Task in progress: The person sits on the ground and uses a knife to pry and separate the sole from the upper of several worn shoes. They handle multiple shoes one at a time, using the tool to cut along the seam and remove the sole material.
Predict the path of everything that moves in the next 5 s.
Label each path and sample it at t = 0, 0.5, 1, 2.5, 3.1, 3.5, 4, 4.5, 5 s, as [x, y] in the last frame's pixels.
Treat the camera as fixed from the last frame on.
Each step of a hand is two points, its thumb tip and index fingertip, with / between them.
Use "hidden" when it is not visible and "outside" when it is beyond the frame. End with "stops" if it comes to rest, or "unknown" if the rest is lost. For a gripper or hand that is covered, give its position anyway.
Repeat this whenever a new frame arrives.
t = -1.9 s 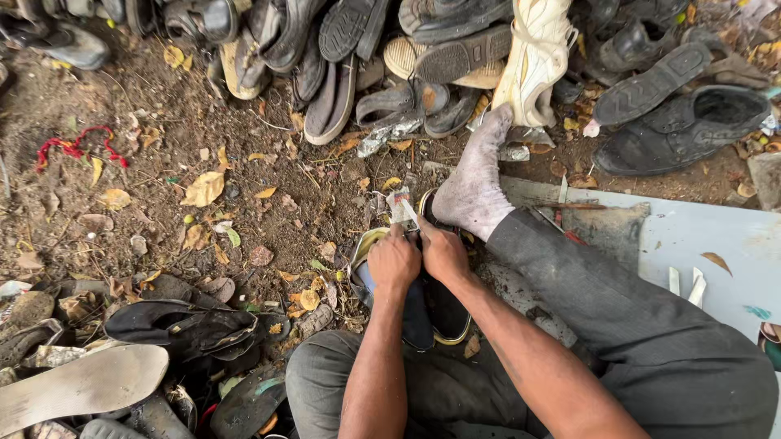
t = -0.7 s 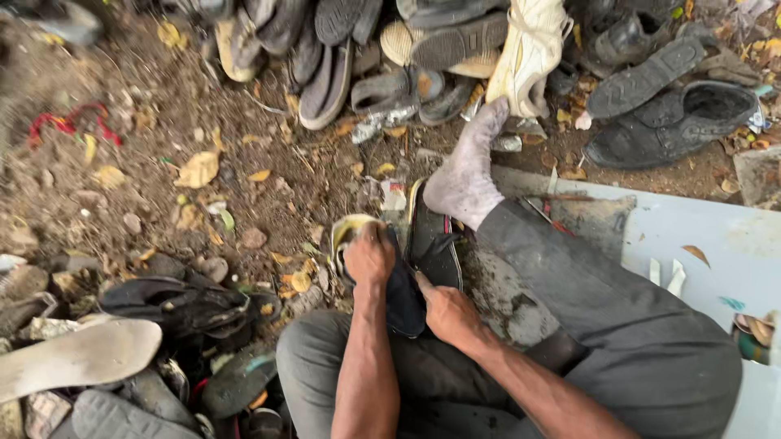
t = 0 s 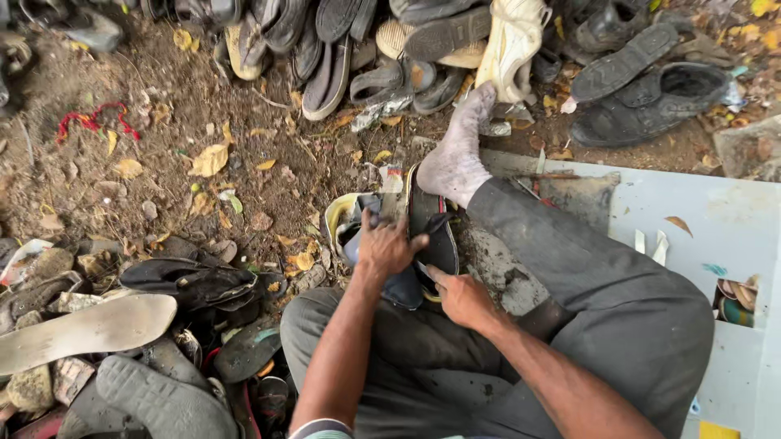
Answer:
navy canvas shoe upper: [372, 250] [355, 262] [350, 265] [390, 297] [255, 341] hidden hidden hidden hidden
black shoe sole with yellow rim: [432, 232] [432, 232] [432, 232] [432, 232] [432, 232] [432, 232] [446, 257] [463, 259] outside
red-handled knife: [430, 273] [410, 254] [423, 268] [452, 308] [498, 275] [478, 278] [490, 281] [498, 265] [689, 367]
left hand: [428, 235]/[401, 205] [408, 307]/[389, 267] [415, 304]/[410, 296] [434, 359]/[430, 353] [293, 371]/[286, 364] [256, 390]/[250, 376] [432, 256]/[402, 234] [416, 251]/[419, 250] [486, 237]/[490, 239]
right hand: [441, 283]/[427, 263] [425, 266]/[407, 250] [445, 284]/[421, 264] [483, 317]/[447, 300] [504, 287]/[498, 263] [481, 284]/[478, 279] [499, 292]/[497, 276] [493, 273]/[488, 268] outside

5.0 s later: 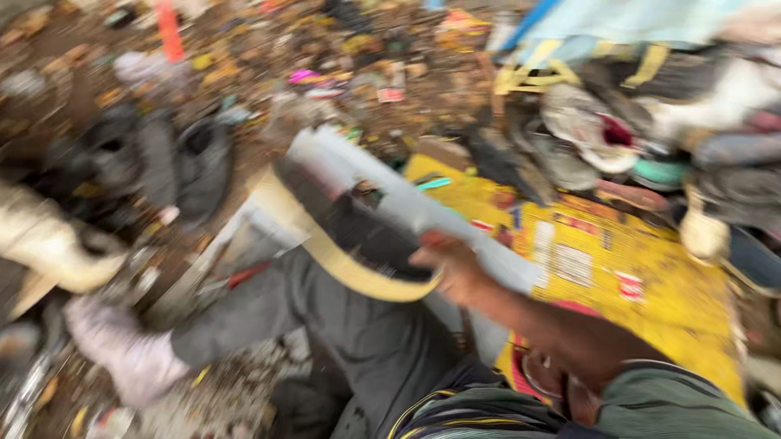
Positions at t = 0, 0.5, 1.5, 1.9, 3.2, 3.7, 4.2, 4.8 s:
black shoe sole with yellow rim: [348, 234] outside hidden hidden hidden hidden hidden hidden
red-handled knife: [377, 287] [499, 200] [295, 185] hidden hidden hidden hidden hidden
left hand: [204, 383]/[211, 378] [221, 344]/[227, 342] outside outside [130, 403]/[108, 408] [151, 416]/[136, 416] [137, 423]/[135, 418] [150, 430]/[135, 433]
right hand: [422, 256]/[425, 249] [494, 224]/[481, 220] [305, 194]/[307, 194] [404, 271]/[402, 275] [276, 302]/[283, 295] [285, 282]/[297, 277] [341, 228]/[339, 225] [369, 247]/[369, 241]

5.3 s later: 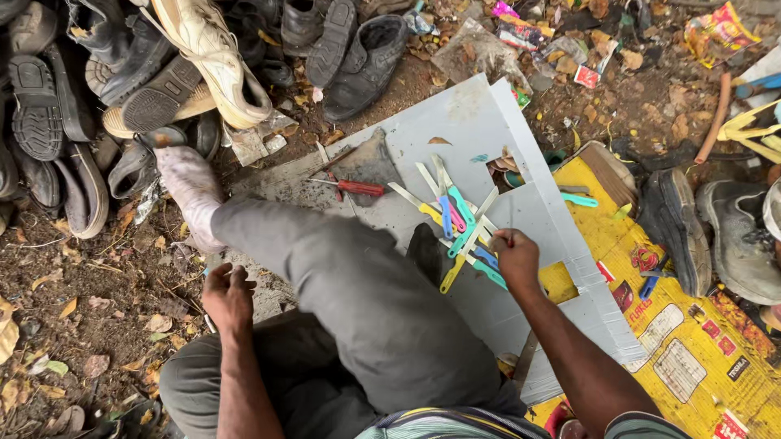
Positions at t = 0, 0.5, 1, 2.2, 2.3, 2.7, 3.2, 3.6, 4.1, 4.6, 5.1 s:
red-handled knife: hidden hidden hidden hidden hidden hidden hidden [306, 299] [304, 300] [371, 229] [422, 173]
yellow-handled knife: [426, 210] [426, 210] [426, 210] [426, 210] [426, 210] [486, 217] [295, 254] [274, 301] [275, 301] [280, 280] [284, 287]
teal-handled knife: hidden hidden hidden hidden hidden [494, 214] [310, 243] [285, 292] [284, 294] [416, 152] [464, 191]
left hand: [239, 269]/[232, 265] [243, 275]/[234, 271] [246, 275]/[237, 270] [259, 278]/[249, 274] [256, 278]/[246, 273] [258, 276]/[248, 271] [247, 282]/[261, 263] [226, 291]/[242, 275] [219, 289]/[246, 281] [249, 283]/[242, 274] [243, 275]/[250, 268]
right hand: [496, 240]/[495, 237] [464, 247]/[486, 231] [507, 253]/[506, 253] [446, 267]/[463, 262] [456, 277]/[470, 274] [482, 236]/[491, 222] [299, 279]/[312, 283] [285, 319]/[294, 322] [285, 317]/[295, 324] [408, 179]/[422, 187] [481, 202]/[483, 202]

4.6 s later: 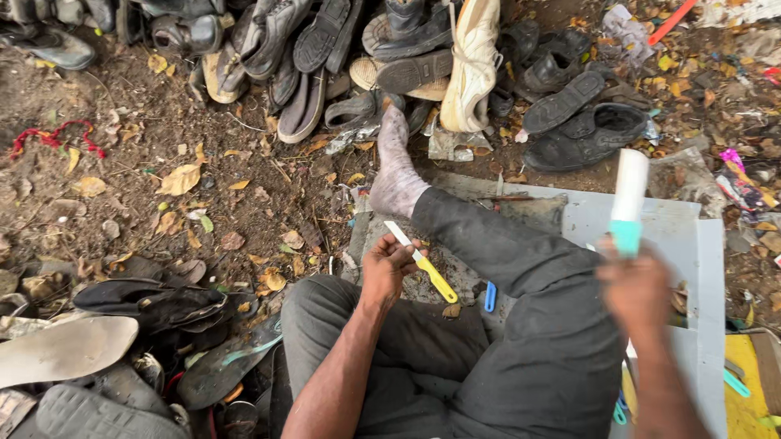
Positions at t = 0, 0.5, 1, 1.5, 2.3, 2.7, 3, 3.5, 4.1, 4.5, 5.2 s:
red-handled knife: [531, 273] [593, 254] [648, 237] [654, 242] [643, 243] stops
yellow-handled knife: [422, 262] [415, 269] [413, 267] [423, 266] [449, 289] [456, 304] [454, 294] [454, 301] [450, 287] [456, 278] [469, 294]
teal-handled knife: [626, 232] [622, 288] [617, 280] [617, 280] [617, 280] [617, 280] [617, 280] [617, 280] [617, 280] [617, 280] hidden
small worn grey shoe: [359, 110] [359, 110] [359, 110] [359, 110] [359, 110] [373, 101] [356, 122] [339, 160] stops
small black leather shoe: [412, 39] [412, 39] [412, 39] [412, 39] [412, 39] [412, 39] [412, 39] [412, 39] [371, 132] [375, 223] [391, 236]
left hand: [407, 249]/[405, 239] [403, 240]/[408, 237] [405, 236]/[409, 242] [417, 238]/[418, 238] [436, 140]/[424, 129] [357, 123]/[340, 84] [354, 147]/[328, 146] [375, 125]/[368, 101] [390, 156]/[378, 138] [407, 251]/[401, 239] [359, 233]/[360, 230]
right hand: [603, 250]/[607, 264] [635, 309]/[634, 310] [642, 233]/[660, 239] [677, 238]/[699, 232] [450, 291]/[446, 280] [453, 303]/[452, 293] [452, 296]/[450, 285] [447, 305]/[447, 297] [446, 284]/[446, 280] [452, 285]/[449, 277] [472, 313]/[463, 287]

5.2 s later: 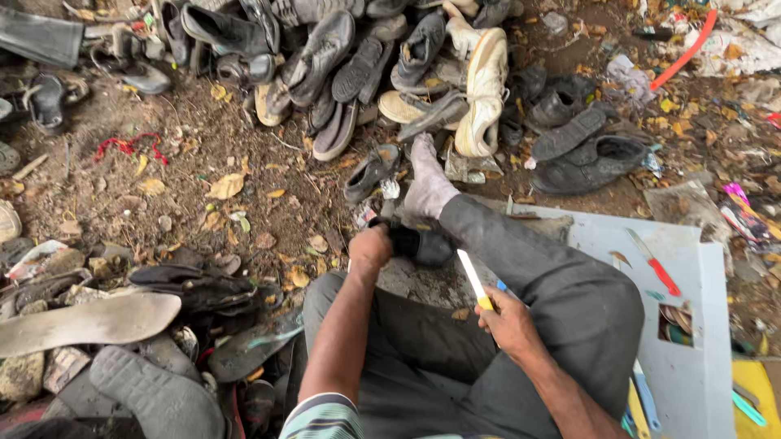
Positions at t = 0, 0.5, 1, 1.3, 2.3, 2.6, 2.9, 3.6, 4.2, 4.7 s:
yellow-handled knife: [483, 300] [477, 304] [467, 302] [486, 298] [492, 294] [471, 309] [433, 256] [425, 264] [414, 270] [415, 300]
small black leather shoe: [412, 244] [407, 248] [407, 248] [395, 251] [408, 245] [399, 242] [394, 244] [395, 239] [407, 241] [414, 243]
left hand: [384, 241]/[384, 239] [346, 228]/[341, 237] [374, 251]/[382, 248] [399, 248]/[397, 255] [414, 253]/[410, 256] [416, 246]/[411, 254] [410, 250]/[407, 250] [407, 249]/[404, 246] [411, 243]/[408, 241] [415, 236]/[410, 235]
right hand: [483, 314]/[476, 290] [477, 314]/[472, 291] [466, 312]/[460, 291] [486, 312]/[479, 290] [489, 302]/[483, 301] [472, 318]/[470, 317] [438, 263]/[443, 264] [428, 268]/[431, 268] [412, 283]/[411, 288] [414, 301]/[416, 306]

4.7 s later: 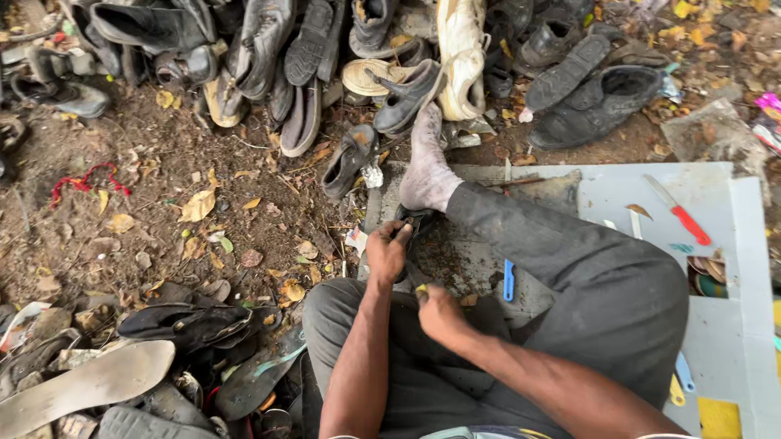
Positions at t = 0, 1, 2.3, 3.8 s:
yellow-handled knife: [421, 290] [452, 274] [472, 293] [461, 266]
small black leather shoe: [409, 234] [430, 240] [439, 233] [417, 252]
left hand: [408, 227]/[403, 225] [449, 249]/[440, 252] [468, 248]/[457, 246] [452, 252]/[450, 246]
right hand: [419, 292]/[423, 296] [457, 287]/[457, 287] [473, 299]/[475, 293] [464, 276]/[463, 268]

